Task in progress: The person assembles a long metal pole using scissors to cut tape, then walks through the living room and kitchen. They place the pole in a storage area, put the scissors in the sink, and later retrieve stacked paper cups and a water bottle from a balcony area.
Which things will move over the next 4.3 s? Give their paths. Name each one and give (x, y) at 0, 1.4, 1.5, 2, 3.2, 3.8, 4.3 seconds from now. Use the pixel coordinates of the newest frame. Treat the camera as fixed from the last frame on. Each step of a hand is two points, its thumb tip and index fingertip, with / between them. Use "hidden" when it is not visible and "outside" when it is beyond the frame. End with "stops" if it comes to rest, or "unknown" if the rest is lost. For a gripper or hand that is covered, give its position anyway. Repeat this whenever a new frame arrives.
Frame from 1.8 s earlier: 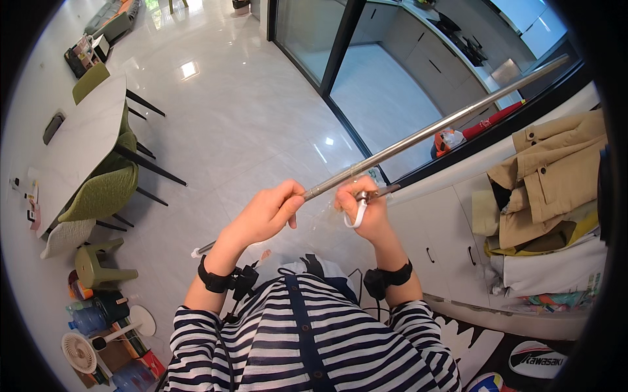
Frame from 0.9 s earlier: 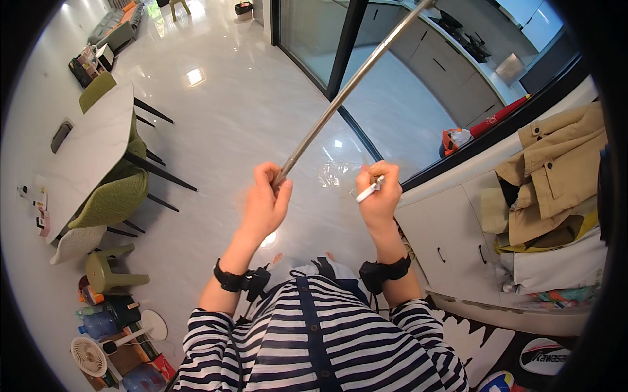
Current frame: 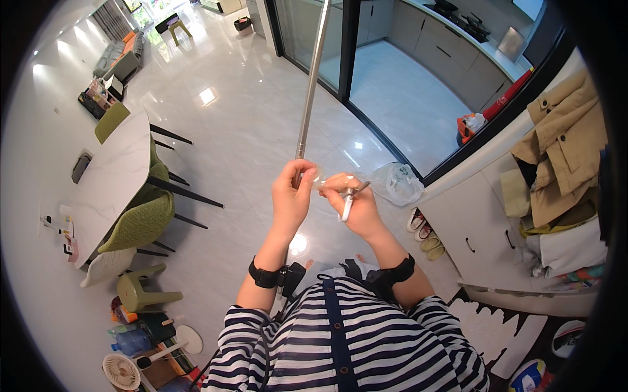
long metal pole: (305, 127) (315, 136) (312, 135) (297, 130) (245, 64) (213, 35) (192, 21)
white-handled scissors: (351, 194) (333, 191) (334, 191) (343, 184) (282, 86) (228, 44) (221, 14)
crumpled clear tape: (320, 182) (315, 179) (314, 175) (310, 174) (262, 86) (218, 46) (211, 20)
left hand: (314, 170)/(312, 169) (314, 181)/(315, 178) (312, 181)/(313, 177) (305, 169)/(303, 167) (257, 92)/(257, 89) (215, 51)/(217, 48) (198, 30)/(198, 28)
right hand: (326, 192)/(330, 188) (319, 186)/(321, 181) (320, 186)/(321, 180) (319, 187)/(321, 173) (266, 88)/(266, 79) (220, 45)/(222, 42) (214, 18)/(215, 17)

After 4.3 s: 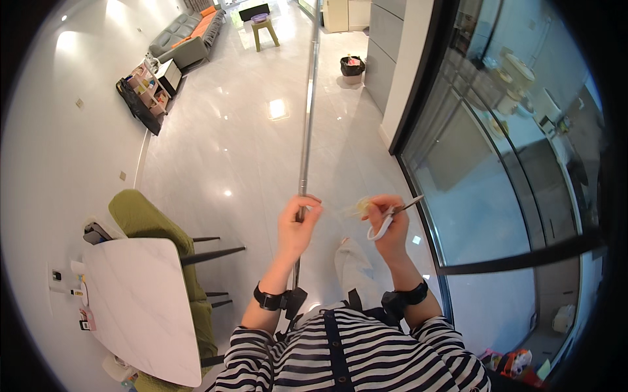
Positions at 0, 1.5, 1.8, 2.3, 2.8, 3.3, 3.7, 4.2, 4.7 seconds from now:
long metal pole: (305, 157) (269, 10) (276, 7) (281, 3) (285, 4) (297, 8) (303, 10) (305, 12) (306, 15)
white-handled scissors: (391, 213) (360, 40) (356, 39) (355, 45) (354, 47) (358, 48) (360, 49) stops
crumpled clear tape: (360, 209) (354, 38) (352, 38) (352, 45) (351, 48) (355, 48) (357, 50) (357, 52) hidden
left hand: (316, 208)/(319, 201) (285, 23)/(284, 22) (289, 18)/(288, 17) (293, 12)/(292, 12) (299, 10)/(297, 11) (309, 12)/(307, 13) (314, 14)/(313, 14) stops
right hand: (368, 208)/(372, 203) (357, 38)/(359, 39) (353, 38)/(356, 39) (355, 45)/(355, 45) (354, 48)/(354, 47) (356, 48)/(358, 48) (359, 49)/(361, 50) stops

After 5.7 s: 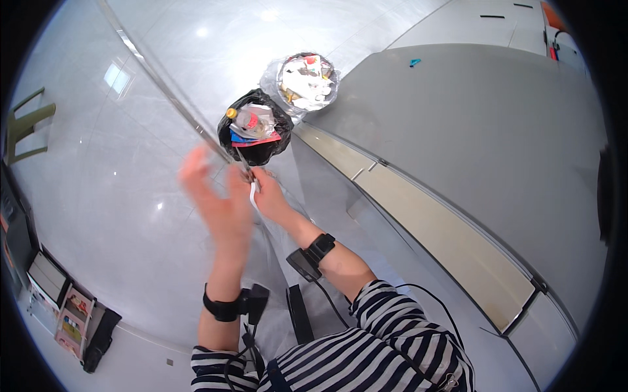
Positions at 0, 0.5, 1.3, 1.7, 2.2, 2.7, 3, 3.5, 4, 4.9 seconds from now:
long metal pole: (204, 134) (239, 122) (258, 112) (289, 138) (243, 157) (119, 364) outside hidden hidden hidden
white-handled scissors: (250, 178) (275, 175) (293, 183) (306, 186) (288, 223) (239, 380) outside outside outside outside
left hand: (244, 171)/(228, 154) (374, 148)/(376, 144) (291, 148)/(289, 152) (244, 171)/(240, 165) (257, 229)/(252, 217) outside outside outside outside outside
right hand: (240, 184)/(244, 175) (267, 177)/(275, 174) (284, 182)/(288, 177) (293, 180)/(299, 178) (269, 227)/(272, 222) (222, 383)/(217, 377) outside outside outside outside

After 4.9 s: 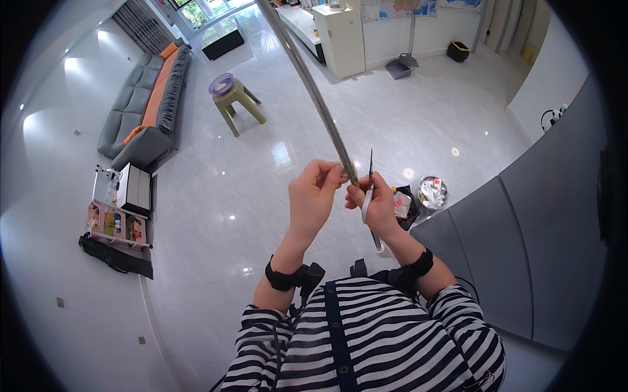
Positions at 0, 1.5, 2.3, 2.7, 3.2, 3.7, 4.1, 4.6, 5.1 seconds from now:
long metal pole: (333, 132) (385, 142) (447, 156) (458, 155) (471, 158) (472, 158) (468, 157) (451, 150) (387, 115)
white-handled scissors: (370, 188) (400, 183) (453, 174) (462, 175) (467, 188) (467, 191) (464, 190) (454, 192) (429, 206)
left hand: (337, 169)/(337, 170) (298, 166)/(300, 167) (375, 176)/(377, 179) (391, 185)/(395, 193) (404, 196)/(403, 194) (408, 196)/(408, 205) (408, 194)/(409, 195) (402, 174)/(402, 175) (386, 119)/(390, 114)
right hand: (349, 188)/(356, 187) (392, 185)/(377, 187) (445, 170)/(439, 170) (453, 171)/(450, 171) (457, 183)/(456, 182) (457, 186)/(457, 186) (454, 186)/(454, 186) (444, 188)/(444, 187) (416, 206)/(422, 202)

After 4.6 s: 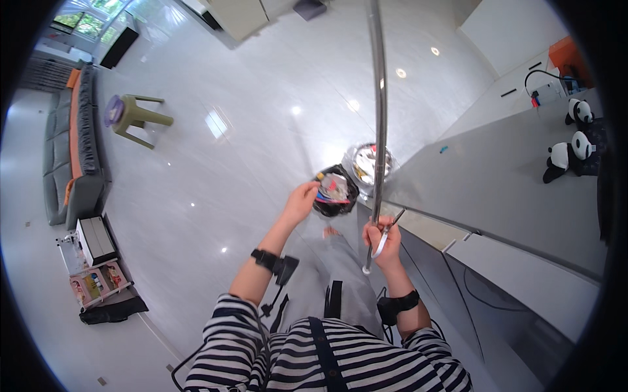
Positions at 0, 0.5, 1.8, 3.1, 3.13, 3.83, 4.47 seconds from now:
long metal pole: (381, 157) (258, 138) outside outside outside outside outside
white-handled scissors: (387, 230) (349, 257) outside outside outside outside outside
left hand: (315, 188)/(318, 186) (224, 214)/(233, 186) outside outside outside outside outside
right hand: (370, 227)/(372, 222) (330, 259)/(339, 252) outside outside outside outside outside

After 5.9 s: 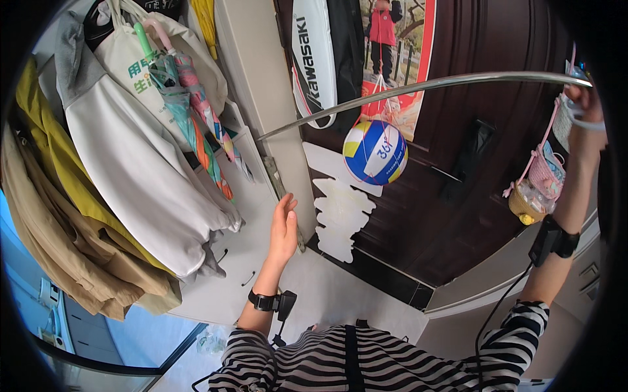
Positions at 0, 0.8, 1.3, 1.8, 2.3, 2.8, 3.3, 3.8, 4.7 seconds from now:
long metal pole: (422, 86) (275, 28) (236, 71) (241, 116) hidden hidden hidden hidden hidden
white-handled scissors: (587, 103) outside (231, 18) (228, 87) (248, 115) (267, 138) (265, 165) (222, 383) outside
left hand: (292, 211)/(288, 195) (247, 189)/(241, 175) (250, 146)/(244, 137) (244, 147)/(242, 140) (244, 147)/(242, 140) (237, 155)/(238, 152) (233, 216)/(234, 212) (217, 385)/(218, 383) outside

